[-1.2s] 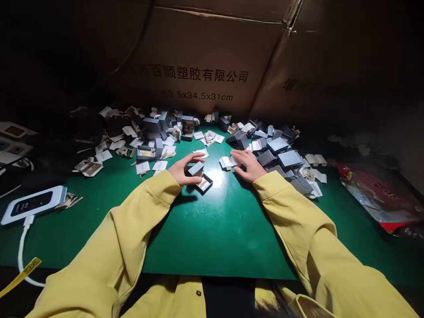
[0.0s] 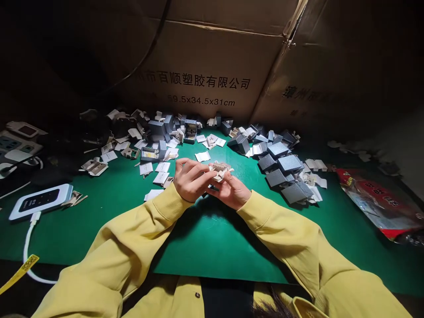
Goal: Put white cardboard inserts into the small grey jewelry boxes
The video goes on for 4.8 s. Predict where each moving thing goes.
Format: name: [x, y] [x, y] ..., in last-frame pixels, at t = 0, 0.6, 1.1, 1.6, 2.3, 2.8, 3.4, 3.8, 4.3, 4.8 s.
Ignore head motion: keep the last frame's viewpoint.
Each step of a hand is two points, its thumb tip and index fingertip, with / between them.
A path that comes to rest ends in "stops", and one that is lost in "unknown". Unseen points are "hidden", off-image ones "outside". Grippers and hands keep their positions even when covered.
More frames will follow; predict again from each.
small grey hinged jewelry box: [203, 176] [206, 177] [208, 184] [206, 179] [208, 182] [209, 183] [211, 185] [211, 186] [205, 179] [209, 174]
folding white cardboard insert: [220, 170] [221, 174] [224, 176] [224, 180] [220, 173] [221, 174] [222, 171] [222, 174] [218, 171] [225, 161]
left hand: [215, 176]/[217, 175] [219, 181]/[215, 165] [222, 184]/[220, 179] [223, 186]/[223, 161] [217, 177]/[220, 160] [217, 176]/[221, 170] [215, 177]/[226, 166] [215, 174]/[224, 166] [210, 175]/[210, 147] [210, 183]/[208, 165]
right hand: [225, 170]/[212, 167] [228, 181]/[223, 189] [229, 184]/[224, 192] [227, 191]/[229, 198] [224, 181]/[222, 188] [220, 180]/[213, 173] [220, 183]/[214, 166] [222, 178]/[211, 167] [219, 176]/[212, 164] [225, 166]/[223, 155]

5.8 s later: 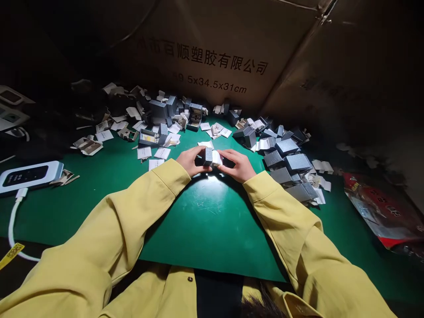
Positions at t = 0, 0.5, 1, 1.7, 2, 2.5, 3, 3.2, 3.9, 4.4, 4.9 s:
folding white cardboard insert: [217, 158] [216, 163] [215, 162] [218, 166] [218, 166] [218, 166] [218, 166] [217, 167] hidden hidden [215, 167]
right hand: [217, 166]/[214, 152] [216, 168]/[213, 157] [214, 167]/[214, 154] [212, 168]/[210, 163] [211, 171]/[211, 168] [212, 168]/[209, 166] [211, 169]/[209, 164] [211, 169]/[209, 167] [210, 171]/[205, 166] [211, 173]/[207, 166] [218, 160]/[212, 154]

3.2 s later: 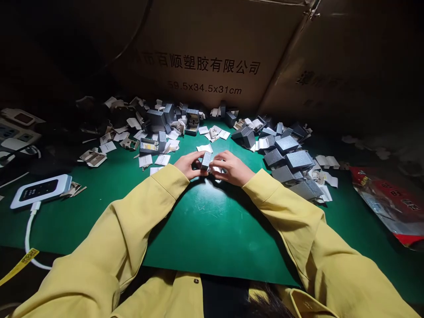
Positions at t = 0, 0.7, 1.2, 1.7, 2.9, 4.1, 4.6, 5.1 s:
small grey hinged jewelry box: [206, 163] [206, 162] [206, 163] [209, 165] [213, 170] [223, 165] [221, 158] [297, 119]
left hand: [209, 173]/[209, 155] [209, 173]/[210, 155] [209, 173]/[210, 155] [208, 173]/[210, 151] [215, 170]/[216, 167] [213, 174]/[221, 155] [215, 164]/[220, 145] [292, 123]/[295, 108]
right hand: [211, 172]/[209, 170] [210, 174]/[205, 169] [211, 176]/[207, 169] [217, 163]/[212, 158] [212, 168]/[221, 173] [217, 171]/[221, 168] [218, 164]/[220, 144] unknown

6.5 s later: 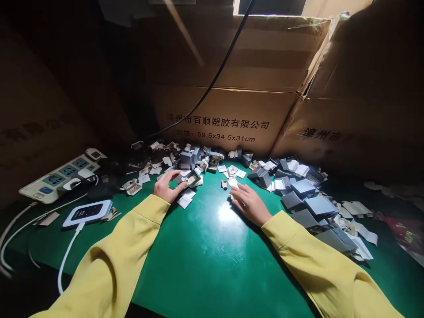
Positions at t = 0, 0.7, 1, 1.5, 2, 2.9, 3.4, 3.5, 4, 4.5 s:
small grey hinged jewelry box: [191, 178] [233, 205] [233, 209] [231, 207] [231, 207] [233, 205] [235, 209] stops
small flat white card: [233, 183] [233, 183] [233, 183] [233, 183] [236, 177] [250, 181] [242, 201] [241, 200] [238, 206] hidden
left hand: [188, 184]/[184, 174] [228, 194]/[227, 182] [228, 195]/[233, 191] [224, 195]/[229, 186] [216, 194]/[220, 193] [232, 217]/[231, 186] [235, 223]/[234, 191] [236, 223]/[235, 192] [237, 225]/[237, 193] [237, 226]/[239, 193]
right hand: [233, 200]/[229, 193] [251, 183]/[247, 178] [252, 182]/[253, 175] [254, 185]/[249, 179] [238, 176]/[234, 178] [249, 182]/[248, 183] [248, 202]/[244, 200] [244, 204]/[239, 203] [239, 207]/[236, 208] [235, 209]/[235, 210]

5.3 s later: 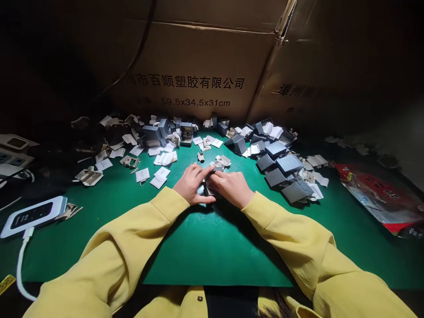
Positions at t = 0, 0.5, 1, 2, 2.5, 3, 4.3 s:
small grey hinged jewelry box: [209, 185] [207, 187] [198, 175] [197, 173] [198, 173] [198, 174] [200, 175]
small flat white card: [217, 143] [217, 143] [217, 143] [216, 145] [231, 170] [210, 159] [204, 168]
left hand: [215, 200]/[215, 168] [213, 199]/[214, 171] [199, 183]/[191, 159] [198, 179]/[191, 158] [199, 180]/[191, 157] [199, 178]/[188, 156] [199, 178]/[197, 167]

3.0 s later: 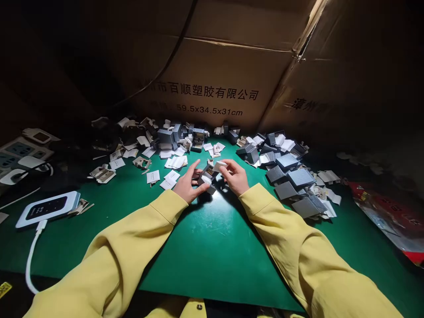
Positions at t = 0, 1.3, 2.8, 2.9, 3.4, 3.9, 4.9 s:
small grey hinged jewelry box: [207, 179] [210, 180] [212, 180] [212, 180] [212, 186] [213, 183] [199, 185]
small flat white card: [221, 165] [214, 174] [210, 181] [210, 182] [212, 188] [212, 186] hidden
left hand: [210, 184]/[199, 160] [210, 183]/[208, 173] [213, 188]/[207, 169] [213, 189]/[207, 169] [215, 198]/[213, 175] [210, 191]/[210, 167] [201, 176]/[201, 169]
right hand: [219, 167]/[220, 164] [218, 172]/[213, 171] [217, 171]/[214, 169] [216, 171]/[215, 166] [217, 175]/[214, 172] [218, 178]/[214, 173] [229, 166]/[226, 163]

